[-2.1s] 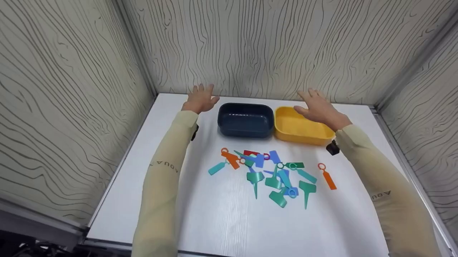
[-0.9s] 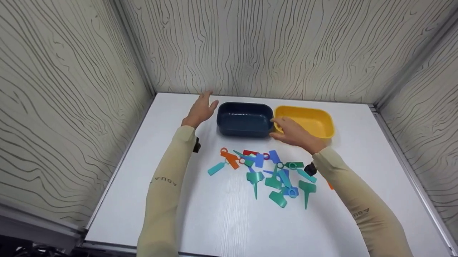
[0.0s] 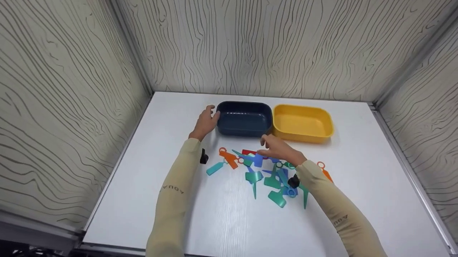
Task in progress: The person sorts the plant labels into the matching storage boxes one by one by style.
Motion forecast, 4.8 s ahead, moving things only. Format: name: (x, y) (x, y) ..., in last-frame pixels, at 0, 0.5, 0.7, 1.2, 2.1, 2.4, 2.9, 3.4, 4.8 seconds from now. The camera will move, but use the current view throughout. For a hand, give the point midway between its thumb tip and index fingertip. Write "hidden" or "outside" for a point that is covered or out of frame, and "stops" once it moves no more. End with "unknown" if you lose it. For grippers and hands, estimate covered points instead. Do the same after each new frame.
blue T-shaped plant label: (255, 160) (255, 160) (255, 160) (255, 160) (255, 158) (256, 158) (264, 148) (275, 136) (292, 124)
left hand: (222, 115) (222, 121) (223, 123) (223, 125) stops
right hand: (265, 155) (262, 158) (262, 160) (262, 163) (261, 164) (263, 162) (272, 152) (284, 140) (301, 127)

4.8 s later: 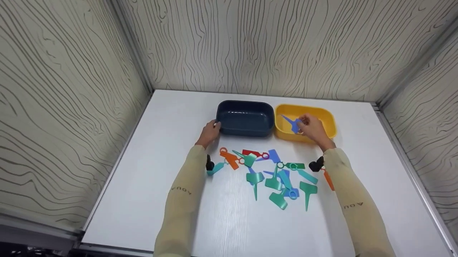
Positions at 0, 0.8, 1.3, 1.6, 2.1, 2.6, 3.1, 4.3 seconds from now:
green T-shaped plant label: (248, 159) (248, 159) (248, 159) (248, 159) (248, 159) (247, 159) (247, 159) (271, 134)
right hand: (303, 128) (298, 128) (273, 144) (266, 149) (256, 162) (251, 166) (251, 167) (275, 144)

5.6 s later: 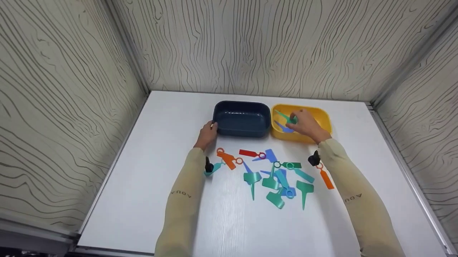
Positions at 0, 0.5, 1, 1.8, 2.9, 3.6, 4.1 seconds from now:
green T-shaped plant label: (290, 119) (286, 130) stops
right hand: (294, 129) (296, 128) (284, 136) (261, 164) (254, 181) (255, 181) (255, 173)

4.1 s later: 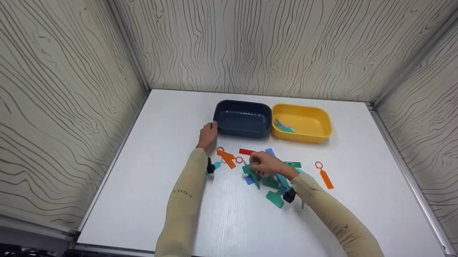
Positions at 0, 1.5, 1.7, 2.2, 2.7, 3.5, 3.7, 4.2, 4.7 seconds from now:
green T-shaped plant label: (251, 171) (289, 110) (290, 109) (290, 108) (282, 121) stops
right hand: (255, 173) (295, 116) (296, 116) (296, 115) (293, 122) (273, 141) (267, 151) (259, 176) (255, 185)

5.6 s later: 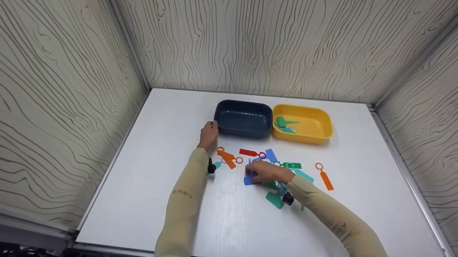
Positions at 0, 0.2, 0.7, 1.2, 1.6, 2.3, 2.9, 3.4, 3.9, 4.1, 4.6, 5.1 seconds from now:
blue T-shaped plant label: (250, 178) (250, 176) (260, 157) (268, 145) (284, 132) (295, 124) (292, 130) stops
right hand: (253, 185) (253, 180) (263, 162) (273, 150) (289, 136) (301, 128) (304, 128) (298, 137) (285, 156) (281, 162) (273, 180) (271, 188)

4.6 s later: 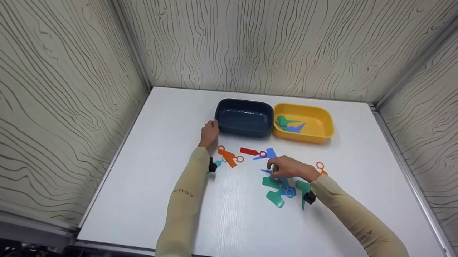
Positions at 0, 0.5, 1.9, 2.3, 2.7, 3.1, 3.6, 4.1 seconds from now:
green T-shaped plant label: (271, 182) (271, 182) (268, 179) (274, 168) (285, 145) (296, 129) (302, 124) (301, 127)
right hand: (274, 179) (272, 187) (271, 185) (277, 171) (290, 149) (303, 134) (309, 129) (310, 128)

